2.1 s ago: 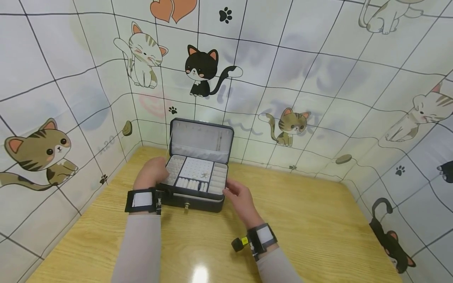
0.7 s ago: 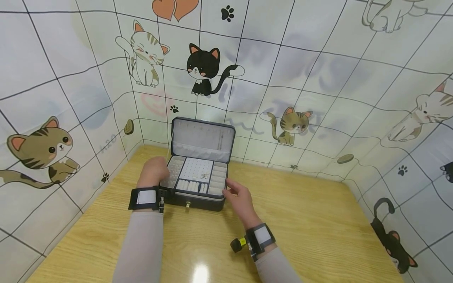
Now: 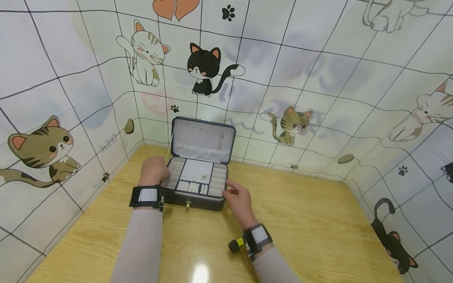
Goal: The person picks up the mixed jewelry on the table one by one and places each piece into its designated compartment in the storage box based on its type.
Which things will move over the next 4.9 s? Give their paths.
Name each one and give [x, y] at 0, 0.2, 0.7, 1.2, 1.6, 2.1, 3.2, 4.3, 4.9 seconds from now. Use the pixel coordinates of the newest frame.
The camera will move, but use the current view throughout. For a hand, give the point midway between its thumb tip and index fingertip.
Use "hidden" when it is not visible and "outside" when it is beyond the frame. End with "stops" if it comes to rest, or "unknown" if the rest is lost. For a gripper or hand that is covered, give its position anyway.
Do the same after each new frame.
left hand: [167, 175] [168, 174] [168, 175] [168, 173] [167, 170] [167, 171] [171, 158] [173, 153] [170, 151]
right hand: [227, 186] [227, 186] [227, 186] [226, 187] [226, 187] [226, 188] [236, 174] [233, 166] [234, 162]

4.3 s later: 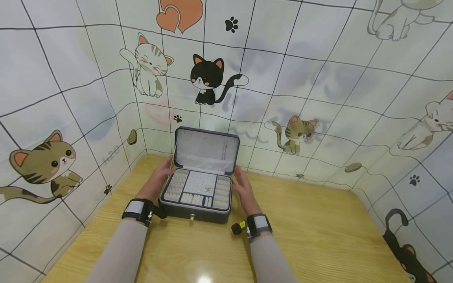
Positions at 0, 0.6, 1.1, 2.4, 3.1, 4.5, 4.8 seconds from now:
navy jewelry box with hinged lid: [206, 153] [205, 155] [203, 160] [198, 172] [197, 176] [197, 185] [197, 185]
left hand: [176, 163] [173, 161] [172, 159] [177, 173] [175, 177] [174, 188] [173, 189]
right hand: [237, 175] [238, 172] [238, 172] [234, 178] [234, 182] [231, 191] [232, 193]

